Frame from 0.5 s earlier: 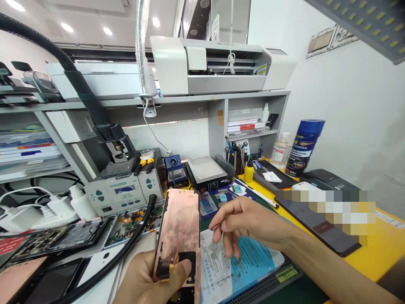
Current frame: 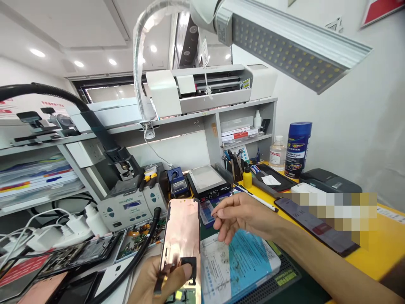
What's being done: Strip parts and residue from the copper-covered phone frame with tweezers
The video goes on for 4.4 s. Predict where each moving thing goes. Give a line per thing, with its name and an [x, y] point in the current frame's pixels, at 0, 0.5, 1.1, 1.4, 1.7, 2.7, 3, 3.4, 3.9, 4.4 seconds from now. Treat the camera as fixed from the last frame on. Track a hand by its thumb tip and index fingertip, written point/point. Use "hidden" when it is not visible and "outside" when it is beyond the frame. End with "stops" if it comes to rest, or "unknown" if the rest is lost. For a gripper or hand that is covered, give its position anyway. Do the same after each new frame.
copper-covered phone frame: hidden hidden [201, 258] [203, 260] [209, 263] [207, 259] stops
small piece of clear adhesive film: [213, 215] [218, 208] [220, 214] [220, 219] [221, 211] [204, 203] [201, 196] [201, 214] [200, 212] [201, 209]
right hand: [219, 216]/[214, 218] [223, 204]/[220, 209] [221, 213]/[225, 216] [225, 221]/[221, 221] [222, 212]/[228, 217] [200, 196]/[203, 205] [203, 194]/[202, 200] [201, 212]/[207, 222] [201, 208]/[208, 215] [201, 204]/[204, 215]

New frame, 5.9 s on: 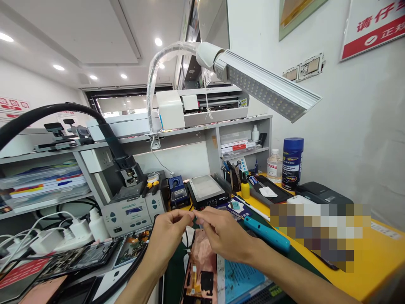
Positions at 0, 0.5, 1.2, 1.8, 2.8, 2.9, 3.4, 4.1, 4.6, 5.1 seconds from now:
small piece of clear adhesive film: [194, 215] [191, 213] [195, 216] [192, 221] [194, 225] [196, 224] [199, 222] [197, 223] [195, 223] [199, 213]
left hand: [195, 211]/[193, 225] [191, 211]/[190, 217] [193, 212]/[193, 220] [191, 216]/[191, 227] [192, 225]/[195, 231] [193, 227]/[198, 232] [198, 227]/[198, 235] [195, 223]/[195, 227] [192, 222]/[194, 225] [191, 221]/[191, 227]
right hand: [201, 221]/[188, 220] [197, 226]/[188, 210] [201, 218]/[194, 220] [196, 221]/[196, 233] [202, 230]/[197, 234] [202, 227]/[197, 231] [200, 215]/[199, 218] [201, 225]/[199, 233] [202, 225]/[199, 231] [204, 213]/[199, 214]

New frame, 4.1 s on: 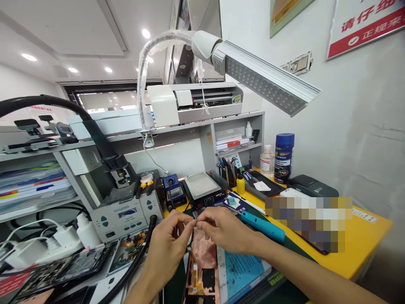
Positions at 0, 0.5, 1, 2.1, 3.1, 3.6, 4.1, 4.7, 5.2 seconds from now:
small piece of clear adhesive film: [196, 221] [194, 222] [198, 212] [192, 228] [193, 222] stops
left hand: [194, 222]/[194, 226] [191, 221]/[193, 224] [190, 220]/[191, 226] [186, 224]/[189, 225] [189, 223]/[192, 225] [194, 225]/[198, 232] [190, 221]/[192, 226] [191, 226]/[194, 232] [193, 222]/[194, 228]
right hand: [200, 223]/[199, 231] [202, 223]/[198, 230] [203, 211]/[198, 213] [197, 230]/[194, 234] [198, 225]/[194, 230] [199, 218]/[195, 222] [196, 222]/[195, 231] [200, 224]/[195, 227] [195, 218]/[198, 229]

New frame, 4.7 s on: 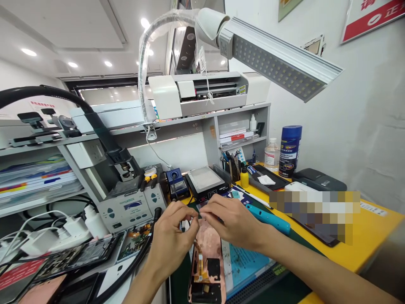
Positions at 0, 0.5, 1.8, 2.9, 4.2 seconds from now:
left hand: [196, 217]/[199, 223] [199, 213]/[200, 219] [200, 209]/[197, 214] [198, 217]/[202, 215] [197, 218]/[202, 216]
right hand: [205, 215]/[200, 218] [201, 209]/[203, 221] [201, 207]/[201, 218] [201, 211]/[206, 224] [201, 209]/[203, 218]

